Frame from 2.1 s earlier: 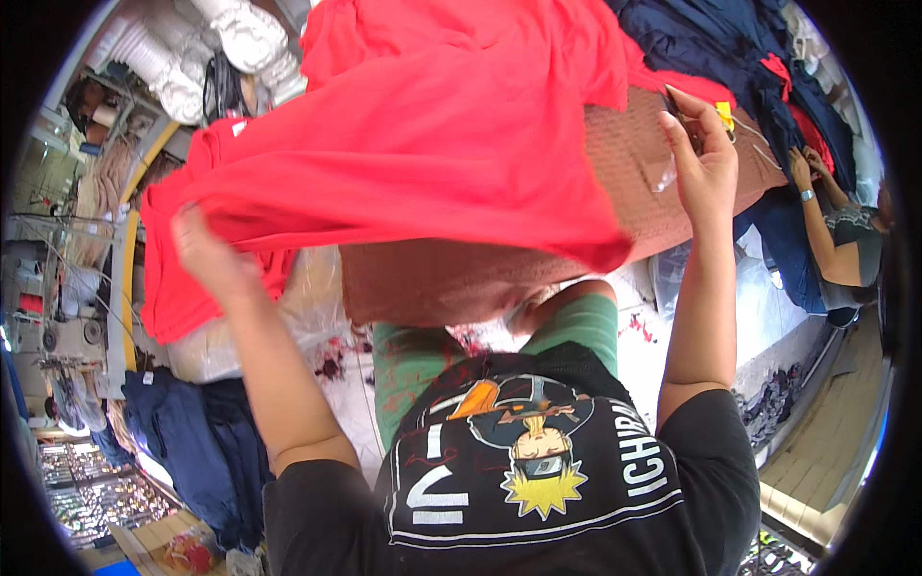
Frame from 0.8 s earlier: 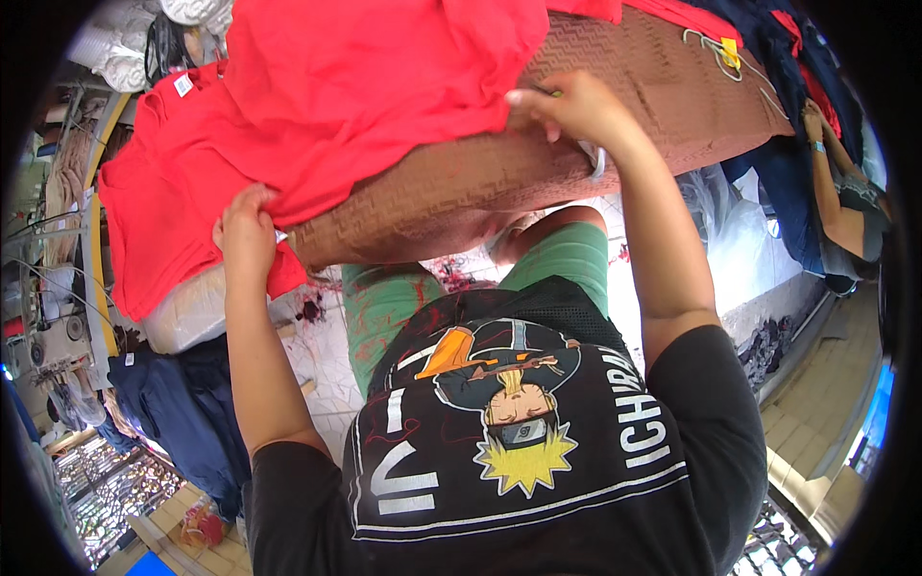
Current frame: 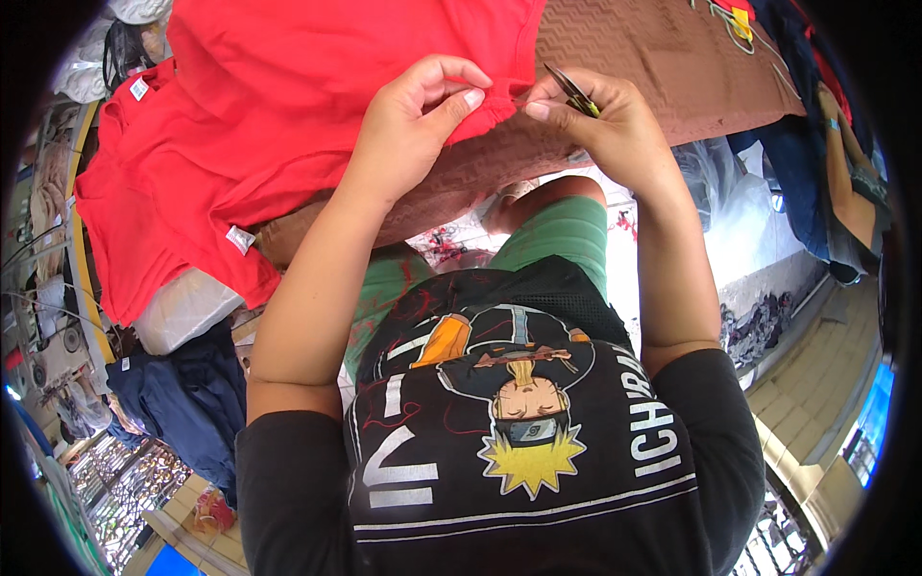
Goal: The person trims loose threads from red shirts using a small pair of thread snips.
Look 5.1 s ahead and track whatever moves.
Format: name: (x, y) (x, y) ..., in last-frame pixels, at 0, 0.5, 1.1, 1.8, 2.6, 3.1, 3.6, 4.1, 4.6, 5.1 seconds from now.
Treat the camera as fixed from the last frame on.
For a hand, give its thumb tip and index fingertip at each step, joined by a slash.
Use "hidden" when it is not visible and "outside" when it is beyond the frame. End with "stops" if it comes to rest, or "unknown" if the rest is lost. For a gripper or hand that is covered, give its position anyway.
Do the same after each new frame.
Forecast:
red sleeveless shirt: (339, 101) (339, 99) (341, 117) (339, 122) (342, 123) (343, 122) (343, 123) (342, 124) (340, 126) (329, 122)
small thread snips: (575, 94) (565, 100) (564, 114) (541, 118) (557, 110) (546, 126) (507, 115) (508, 130) (498, 140) (500, 137)
left hand: (478, 93)/(487, 80) (514, 103)/(510, 83) (508, 108)/(499, 116) (508, 105)/(506, 114) (498, 151)/(484, 137) (491, 172)/(480, 176) (455, 146)/(442, 127) (448, 146)/(443, 133) (451, 156)/(450, 146) (442, 94)/(452, 101)
right hand: (528, 107)/(526, 101) (525, 100)/(530, 86) (558, 121)/(561, 104) (534, 123)/(532, 117) (546, 125)/(543, 89) (543, 137)/(542, 113) (507, 127)/(507, 107) (502, 137)/(502, 119) (497, 148)/(495, 129) (496, 146)/(492, 123)

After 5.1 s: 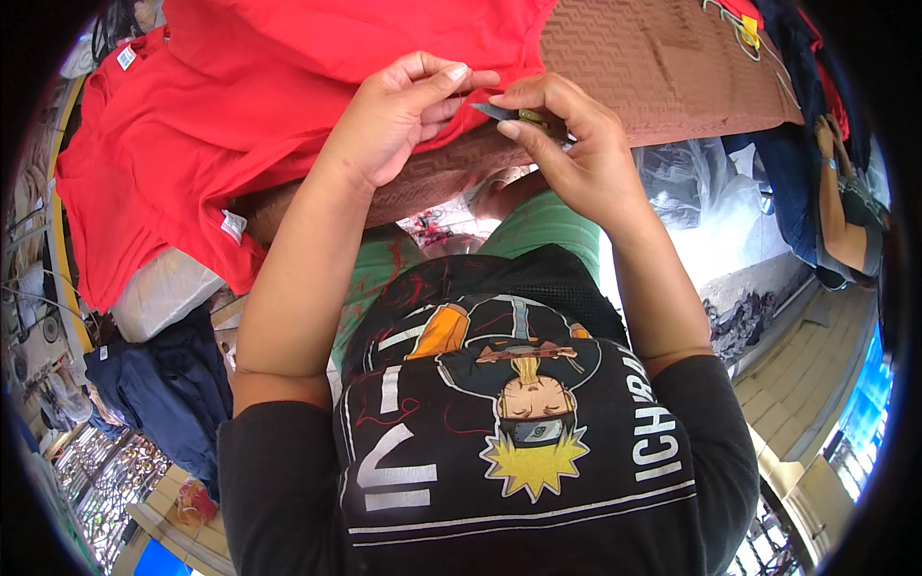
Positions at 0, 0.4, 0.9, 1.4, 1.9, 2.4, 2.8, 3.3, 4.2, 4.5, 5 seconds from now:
red sleeveless shirt: (331, 86) (330, 87) (349, 61) (347, 84) (333, 74) (333, 69) (336, 69) (344, 68) (285, 14) (301, 63) (290, 69)
small thread snips: (516, 115) (522, 96) (608, 75) (629, 69) (557, 80) (577, 85) (568, 88) (590, 88) (569, 54) (592, 62) (590, 66)
left hand: (454, 67)/(464, 75) (427, 63)/(452, 60) (443, 201)/(483, 159) (510, 103)/(525, 80) (496, 69)/(495, 53) (502, 83)/(499, 54) (501, 88)/(502, 59) (524, 114)/(525, 87) (519, 44)/(528, 22) (467, 150)/(464, 114) (472, 79)/(466, 64)
right hand: (510, 124)/(509, 100) (514, 107)/(511, 78) (589, 69)/(596, 52) (610, 73)/(616, 48) (540, 87)/(547, 58) (557, 92)/(565, 60) (547, 96)/(549, 65) (565, 90)/(573, 63) (526, 43)/(514, 77) (549, 41)/(537, 70) (535, 55)/(520, 69)

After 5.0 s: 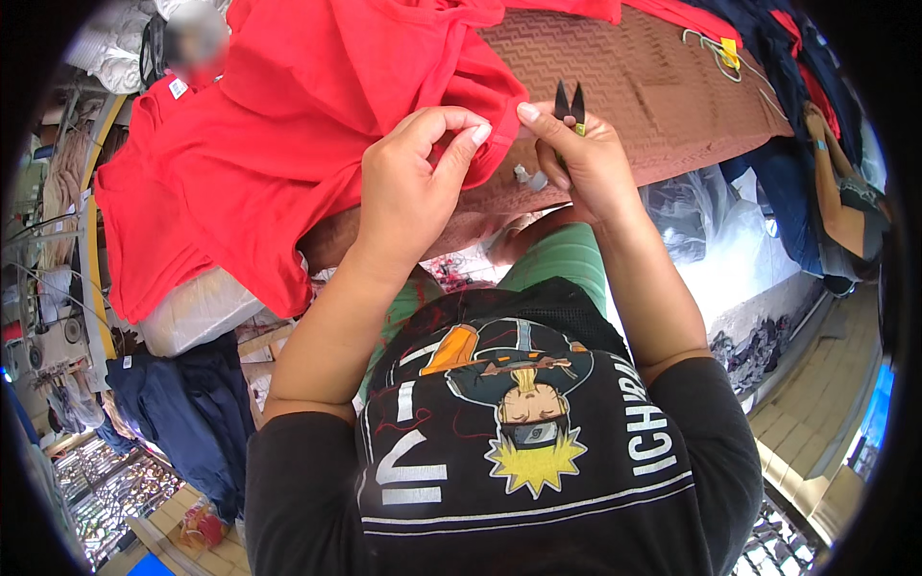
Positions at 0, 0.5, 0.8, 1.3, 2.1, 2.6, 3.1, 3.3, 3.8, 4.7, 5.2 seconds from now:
red sleeveless shirt: (339, 122) (346, 126) (421, 139) (339, 91) (454, 64) (385, 38) (424, 121) (430, 116) (411, 104) (384, 121) (372, 154)
small thread snips: (571, 115) (534, 144) (622, 108) (589, 124) (813, 62) (753, 27) (682, 116) (673, 115) (746, 74) (609, 128) (542, 149)
left hand: (479, 134)/(474, 122) (499, 138)/(494, 135) (344, 179)/(407, 210) (487, 42)/(473, 4) (478, 59)/(399, 35) (253, 16)/(151, 42) (437, 162)/(401, 135) (432, 139)/(413, 132) (225, 35)/(248, 14) (462, 141)/(466, 117) (459, 181)/(452, 167)
right hand: (526, 111)/(517, 124) (529, 152)/(549, 143) (595, 103)/(609, 86) (545, 113)/(563, 96) unknown

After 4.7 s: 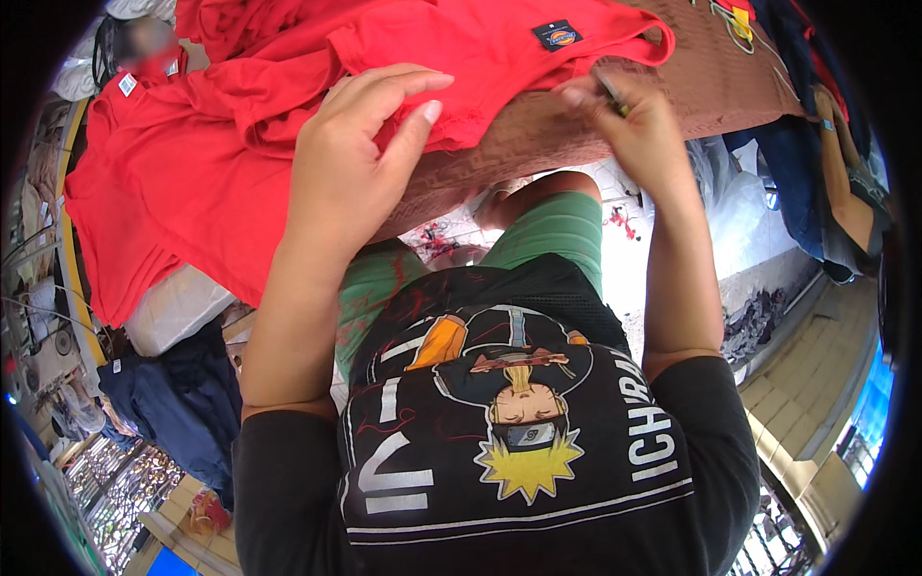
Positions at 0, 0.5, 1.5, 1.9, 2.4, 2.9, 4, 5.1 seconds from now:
red sleeveless shirt: (331, 94) (326, 131) (322, 140) (323, 144) (326, 143) (326, 146) (311, 148) (327, 144)
small thread snips: (611, 92) (530, 114) (534, 124) (533, 127) (543, 132) (514, 142) (515, 143) (520, 156)
left hand: (429, 110)/(433, 81) (433, 153)/(423, 137) (467, 114)/(456, 113) (477, 137)/(469, 127) (483, 130)/(477, 123) (477, 124)/(470, 127) (462, 126)/(479, 108) (491, 143)/(484, 137)
right hand: (568, 96)/(564, 84) (488, 121)/(487, 112) (473, 149)/(487, 134) (497, 132)/(502, 120) (525, 139)/(536, 119) (513, 149)/(516, 133) (512, 150)/(517, 131) (521, 163)/(521, 144)

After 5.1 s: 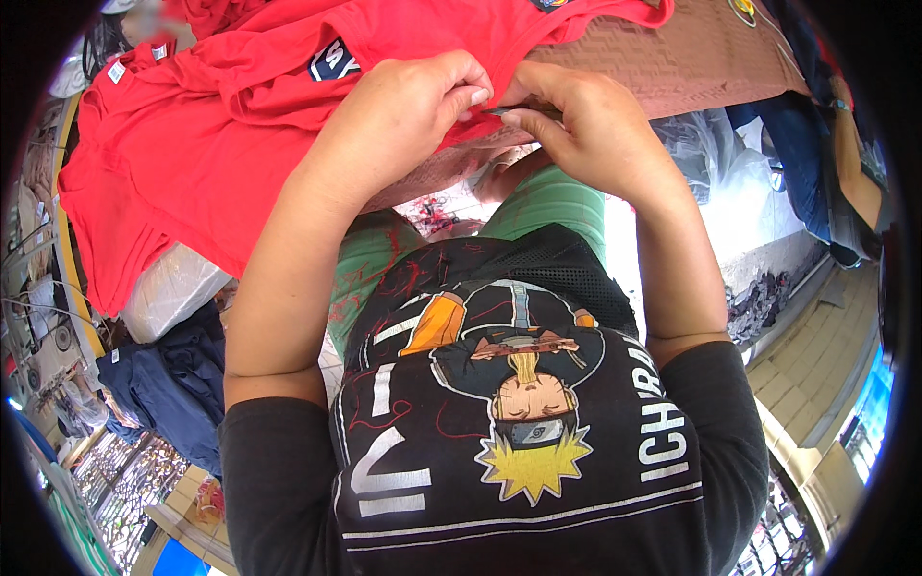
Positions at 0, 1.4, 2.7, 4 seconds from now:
small thread snips: (516, 111) (546, 90) (542, 122) (537, 116)
left hand: (484, 95)/(476, 91) (468, 87)/(458, 82) (462, 119)/(478, 102) (477, 123)/(476, 121)
right hand: (517, 117)/(516, 99) (520, 103)/(522, 70) (514, 136)/(515, 114) (498, 122)/(500, 106)

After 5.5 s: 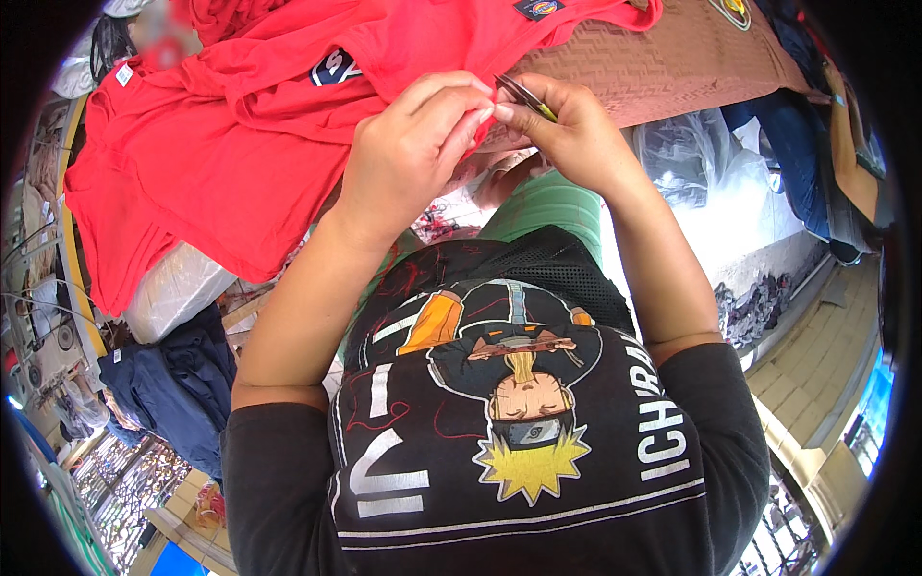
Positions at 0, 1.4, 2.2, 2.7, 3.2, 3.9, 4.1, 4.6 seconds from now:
red sleeveless shirt: (320, 109) (322, 114) (335, 104) (371, 58) (352, 80) (332, 109) (296, 119) (241, 101)
small thread snips: (529, 99) (508, 114) (760, 50) outside outside (525, 51) (554, 47) (498, 35)
left hand: (476, 107)/(471, 98) (473, 100)/(468, 95) (491, 144)/(487, 105) (320, 27)/(335, 1) (324, 35)/(334, 26) (331, 71)/(341, 68) (271, 67)/(285, 59) (235, 156)/(274, 139)
right hand: (493, 119)/(493, 106) (510, 117)/(511, 104) (744, 43)/(727, 11) outside outside (481, 65)/(488, 61) (499, 68)/(510, 61) (435, 59)/(439, 49)

